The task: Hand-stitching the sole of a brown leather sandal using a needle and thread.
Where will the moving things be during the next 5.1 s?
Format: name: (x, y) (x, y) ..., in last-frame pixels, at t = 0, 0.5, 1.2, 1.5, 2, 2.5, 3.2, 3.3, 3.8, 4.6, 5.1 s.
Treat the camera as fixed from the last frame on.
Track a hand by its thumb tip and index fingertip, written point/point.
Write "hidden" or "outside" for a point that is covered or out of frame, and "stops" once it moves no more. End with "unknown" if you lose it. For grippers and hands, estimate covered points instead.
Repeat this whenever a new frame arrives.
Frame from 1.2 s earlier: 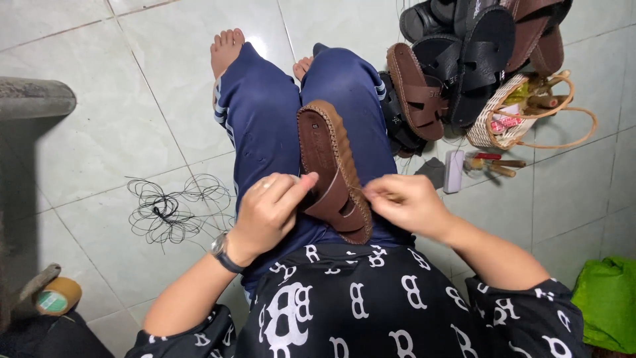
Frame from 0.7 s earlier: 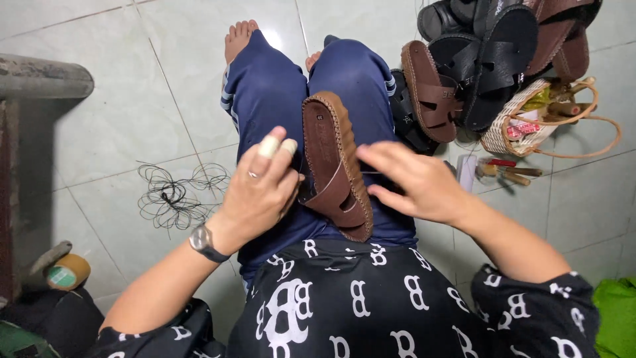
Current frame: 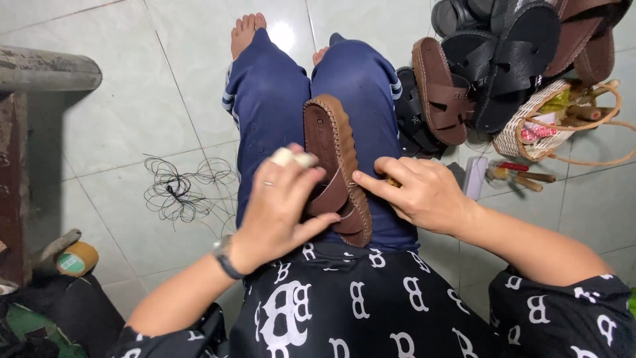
wooden-handled stitching awl: (390, 181) (399, 180) (409, 179) (414, 179) hidden hidden (382, 193) (373, 185) (383, 182) (355, 194) hidden
thin stitching thread: (315, 176) (280, 175) (341, 180) (368, 182) (364, 182) (271, 166) (331, 176) (333, 171) (291, 173) (287, 175) (334, 177)
left hand: (337, 208)/(321, 166) (353, 194)/(342, 166) (332, 185)/(337, 178) (326, 184)/(335, 170) (299, 181)/(320, 169) (170, 166)/(182, 120) (321, 186)/(319, 202) (325, 176)/(322, 193) (268, 149)/(249, 135) (197, 129)/(179, 122) (319, 191)/(329, 186)
right hand: (381, 187)/(357, 173) (365, 190)/(353, 175) (365, 193)/(355, 175) (419, 192)/(385, 174) (371, 191)/(367, 180) unknown

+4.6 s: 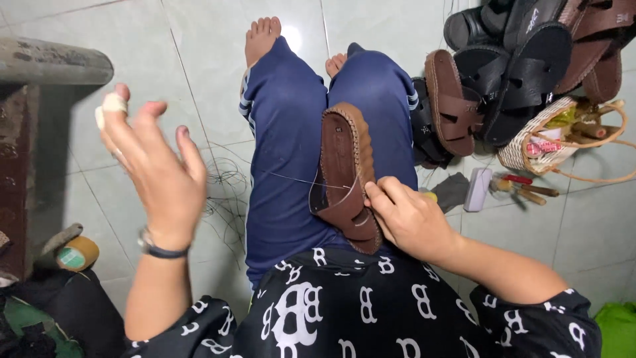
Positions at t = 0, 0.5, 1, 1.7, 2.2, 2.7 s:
wooden-handled stitching awl: (370, 202) hidden hidden hidden hidden (413, 191)
thin stitching thread: (303, 181) (351, 185) hidden hidden (380, 191) (386, 185)
left hand: (215, 133)/(199, 126) (336, 199)/(345, 194) (324, 182)/(349, 168) (332, 189)/(347, 176) (331, 189)/(345, 180) (307, 181)/(310, 178)
right hand: (372, 200)/(368, 185) (370, 198)/(364, 185) (430, 214)/(394, 197) (379, 199)/(374, 189) (391, 201)/(385, 194) (395, 192)/(394, 153)

